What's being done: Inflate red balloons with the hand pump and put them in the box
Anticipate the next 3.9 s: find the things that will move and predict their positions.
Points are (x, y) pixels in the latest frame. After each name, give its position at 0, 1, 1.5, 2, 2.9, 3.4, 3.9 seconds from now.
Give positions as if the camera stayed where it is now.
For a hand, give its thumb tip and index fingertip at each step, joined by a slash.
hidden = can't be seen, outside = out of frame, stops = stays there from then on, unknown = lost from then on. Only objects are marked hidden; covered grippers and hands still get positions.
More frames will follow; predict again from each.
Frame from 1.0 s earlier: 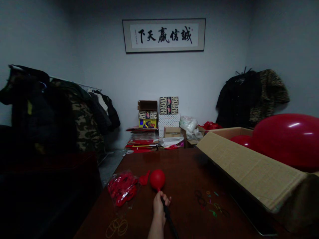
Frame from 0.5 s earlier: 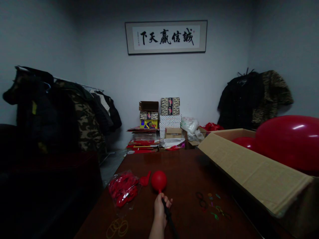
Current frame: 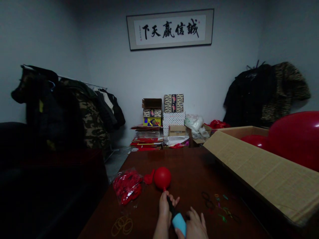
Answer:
blue and black hand pump: (177, 220) (177, 226) (177, 226) (179, 225) (177, 227) (177, 224) (179, 227)

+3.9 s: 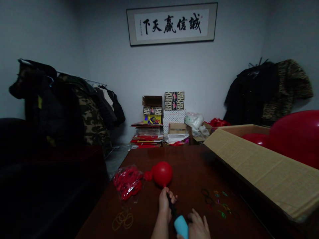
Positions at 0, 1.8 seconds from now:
blue and black hand pump: (179, 222) (185, 235)
right hand: (184, 233)/(184, 229) outside

